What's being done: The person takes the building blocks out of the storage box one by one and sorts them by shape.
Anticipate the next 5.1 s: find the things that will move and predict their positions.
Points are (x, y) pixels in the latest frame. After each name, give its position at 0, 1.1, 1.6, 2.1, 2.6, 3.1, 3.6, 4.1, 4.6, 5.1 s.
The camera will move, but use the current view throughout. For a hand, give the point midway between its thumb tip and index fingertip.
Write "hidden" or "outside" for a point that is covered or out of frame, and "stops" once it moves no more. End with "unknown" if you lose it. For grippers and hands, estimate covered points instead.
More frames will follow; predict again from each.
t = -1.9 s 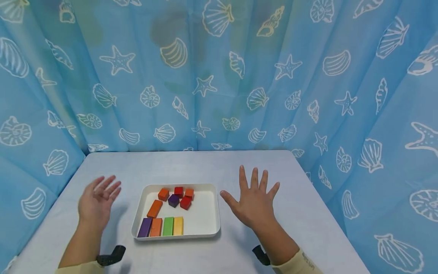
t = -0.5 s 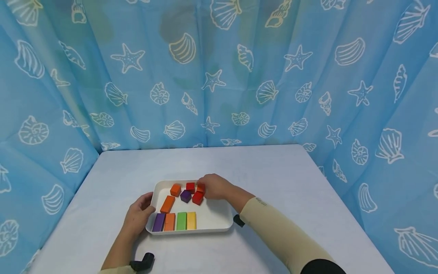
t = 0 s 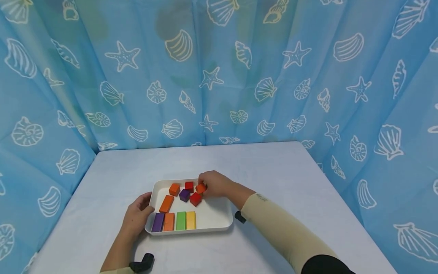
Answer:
orange cube block: (201, 189) (236, 182) stops
red cube block: (196, 199) (196, 199) (196, 199) (196, 199) (196, 199) (196, 199) (196, 199) (196, 199) (198, 192) (208, 187)
right hand: (205, 189) (237, 183) (237, 182) (239, 181) (240, 182) (225, 169) (198, 185) (199, 201) (200, 194) (210, 188)

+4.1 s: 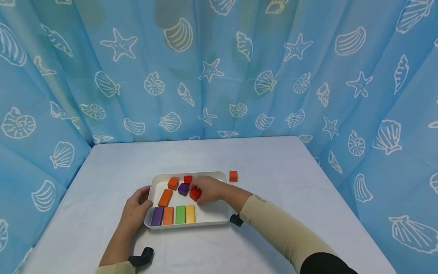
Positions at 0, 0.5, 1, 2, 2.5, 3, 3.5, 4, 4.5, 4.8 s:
red cube block: (195, 194) (197, 187) (206, 181) (247, 175) stops
right hand: (198, 195) (199, 189) (209, 182) (247, 175) (245, 176) (240, 171) (204, 169) (186, 187) (183, 194) (187, 188)

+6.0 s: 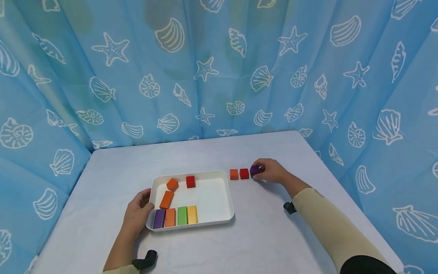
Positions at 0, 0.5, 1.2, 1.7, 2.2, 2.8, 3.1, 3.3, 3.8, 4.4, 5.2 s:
red cube block: (190, 181) (190, 181) (190, 181) (190, 181) (190, 181) (187, 186) (187, 186) (187, 186) (190, 182) (229, 170) (266, 173)
right hand: (255, 171) (254, 173) (244, 168) (224, 163) (192, 177) (190, 186) (190, 187) (190, 187) (193, 183) (229, 171) (265, 173)

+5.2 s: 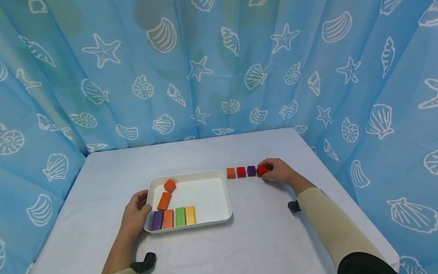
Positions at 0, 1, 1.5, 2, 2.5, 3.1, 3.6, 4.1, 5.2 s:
orange cube block: (170, 186) (170, 186) (170, 186) (170, 186) (169, 187) (172, 191) (194, 180) (259, 157) (273, 168)
right hand: (262, 170) (260, 165) (207, 158) (173, 182) (172, 189) (176, 192) (197, 181) (259, 159) (273, 167)

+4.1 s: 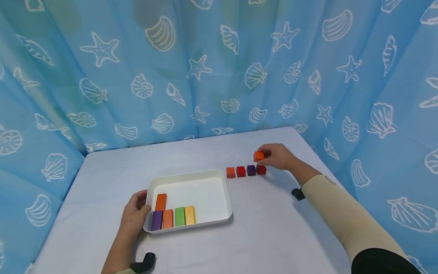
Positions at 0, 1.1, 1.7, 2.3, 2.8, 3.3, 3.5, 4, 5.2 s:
orange cube block: (259, 156) (273, 167) stops
yellow rectangular block: (190, 215) (190, 215) (190, 215) (190, 215) (188, 211) (188, 210) (189, 209) (203, 197) (235, 200)
right hand: (259, 158) (273, 167) (211, 179) (188, 206) (191, 208) (192, 210) (192, 209) (207, 198) (237, 200)

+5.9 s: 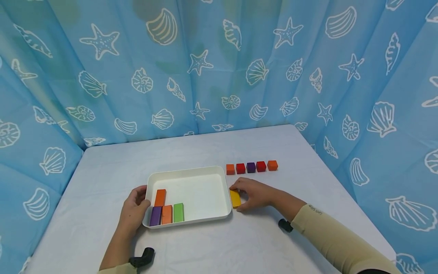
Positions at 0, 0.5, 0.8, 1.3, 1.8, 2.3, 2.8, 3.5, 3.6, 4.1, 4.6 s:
green rectangular block: (179, 212) (179, 212) (179, 212) (179, 212) (179, 212) (175, 208) (177, 205) (217, 201) (226, 200) (249, 196) (248, 197)
right hand: (235, 198) (231, 190) (212, 186) (184, 203) (183, 206) (182, 206) (181, 204) (219, 201) (228, 200) (249, 196) (248, 197)

